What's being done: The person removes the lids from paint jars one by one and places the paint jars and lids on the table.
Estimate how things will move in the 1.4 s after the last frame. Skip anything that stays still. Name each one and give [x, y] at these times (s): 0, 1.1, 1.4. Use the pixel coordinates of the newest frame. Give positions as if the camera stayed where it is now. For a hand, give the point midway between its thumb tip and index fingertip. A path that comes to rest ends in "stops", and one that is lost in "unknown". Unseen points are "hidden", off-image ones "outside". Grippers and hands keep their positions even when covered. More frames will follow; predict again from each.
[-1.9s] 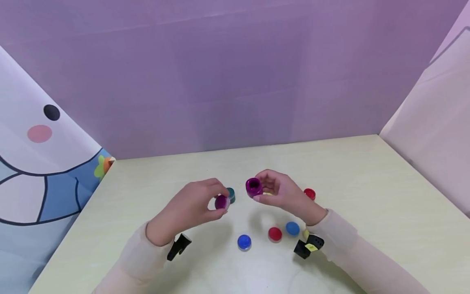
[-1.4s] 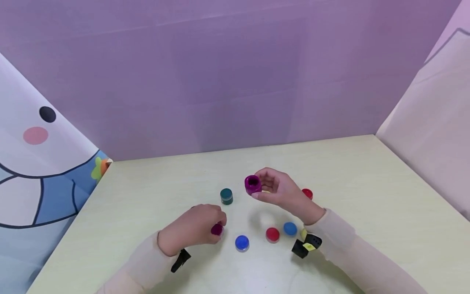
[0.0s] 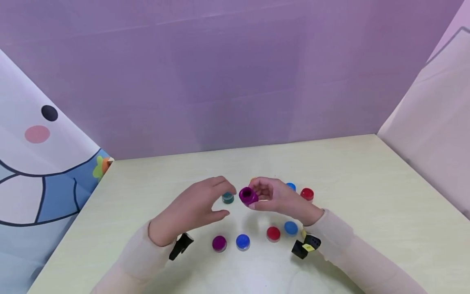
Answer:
purple paint jar: [248, 196] [246, 210] [234, 201]
left hand: [230, 205] [244, 212] [233, 204]
right hand: [247, 200] [244, 211] [245, 208]

